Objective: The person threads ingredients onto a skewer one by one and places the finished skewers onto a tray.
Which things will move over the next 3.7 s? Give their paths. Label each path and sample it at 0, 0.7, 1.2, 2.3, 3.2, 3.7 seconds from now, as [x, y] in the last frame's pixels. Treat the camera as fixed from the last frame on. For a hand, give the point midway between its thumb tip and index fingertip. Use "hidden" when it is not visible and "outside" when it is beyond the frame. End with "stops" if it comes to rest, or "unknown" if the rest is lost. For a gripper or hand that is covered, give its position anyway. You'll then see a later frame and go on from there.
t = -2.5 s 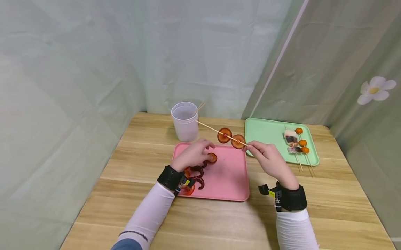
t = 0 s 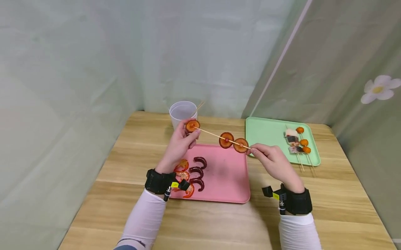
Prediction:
bamboo skewer: [228, 140] [228, 140] [229, 140] [227, 140] [225, 139] [247, 132]
brown mushroom cap: [241, 145] [241, 145] [243, 145] [239, 144] [236, 144] [258, 139]
brown mushroom cap: [226, 140] [226, 140] [228, 140] [224, 140] [221, 139] [244, 132]
brown mushroom cap: [192, 126] [193, 126] [194, 127] [196, 129] [207, 134] [232, 125]
left hand: [190, 125] [190, 125] [192, 126] [194, 129] [204, 133] [202, 134]
right hand: [243, 152] [243, 152] [245, 151] [242, 152] [238, 151] [256, 147]

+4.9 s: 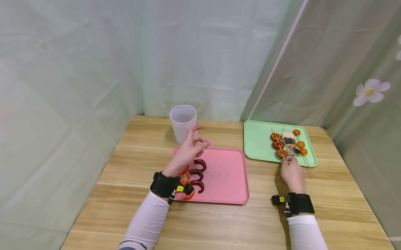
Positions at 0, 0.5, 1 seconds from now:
left hand: [200, 134] [198, 134] [180, 125]

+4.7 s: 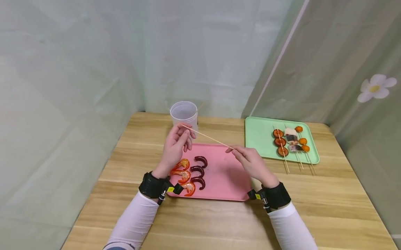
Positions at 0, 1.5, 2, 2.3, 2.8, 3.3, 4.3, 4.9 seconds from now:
bamboo skewer: hidden [233, 122] [218, 142] [220, 142] [215, 144] [206, 142] [217, 136] [220, 135]
dark red octopus tentacle: [199, 181] [195, 145] [189, 126] [190, 127] [201, 133] [223, 148] [230, 149] [233, 148]
dark red octopus tentacle: [198, 169] [198, 169] [198, 169] [198, 169] [198, 169] [198, 169] [200, 170] [201, 160]

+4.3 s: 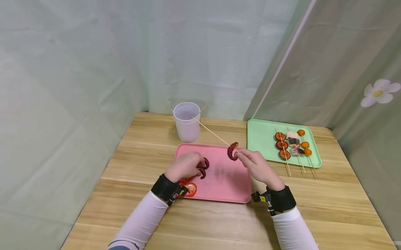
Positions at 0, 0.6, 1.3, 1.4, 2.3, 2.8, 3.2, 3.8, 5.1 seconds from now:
bamboo skewer: [219, 138] [222, 137] [217, 146] [217, 146] [215, 145] [213, 145] [216, 141] [218, 141] [222, 145]
dark red octopus tentacle: [232, 151] [235, 150] [234, 157] [234, 157] [230, 156] [229, 156] [232, 154] [234, 153] [240, 156]
dark red octopus tentacle: [202, 172] [203, 161] [188, 133] [188, 135] [207, 143] [218, 149] [222, 147] [225, 146] [229, 150]
dark red octopus tentacle: [206, 162] [206, 162] [206, 162] [206, 162] [206, 162] [206, 162] [206, 162] [205, 158] [194, 134]
left hand: [195, 172] [195, 154] [181, 130] [182, 131] [192, 136] [205, 144] [201, 156] [197, 160] [185, 137]
right hand: [229, 154] [232, 153] [234, 163] [234, 163] [230, 162] [228, 161] [232, 159] [233, 156] [239, 161]

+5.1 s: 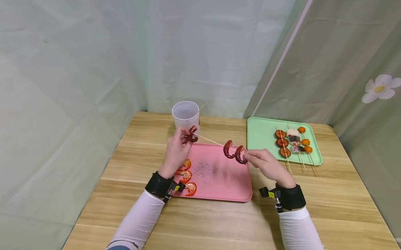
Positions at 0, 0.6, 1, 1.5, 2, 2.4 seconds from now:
bamboo skewer: [221, 144] [217, 142] [216, 143] [267, 137] [270, 144] [269, 144]
dark red octopus tentacle: [239, 155] [234, 154] [232, 153] [269, 145] [271, 151] [269, 152]
dark red octopus tentacle: [228, 149] [223, 147] [221, 147] [266, 135] [270, 144] [268, 144]
dark red octopus tentacle: [192, 134] [203, 137] [210, 141] [261, 127] [269, 136] [267, 136]
left hand: [184, 137] [194, 142] [200, 145] [197, 143] [197, 143] [191, 139]
right hand: [239, 160] [232, 159] [231, 158] [265, 151] [268, 154] [269, 154]

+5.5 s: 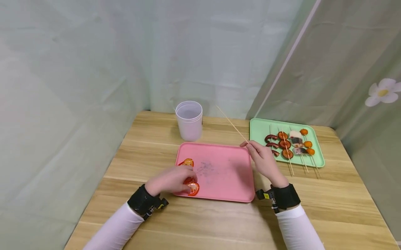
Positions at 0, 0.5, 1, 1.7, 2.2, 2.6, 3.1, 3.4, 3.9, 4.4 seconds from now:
bamboo skewer: hidden [244, 126] [241, 132] [227, 155] [226, 158] [225, 158] [209, 160] [221, 151] [224, 149] [224, 149]
orange shrimp: [194, 188] [193, 188] [196, 167] [196, 140] [196, 140] [198, 143] [229, 160] [239, 155] stops

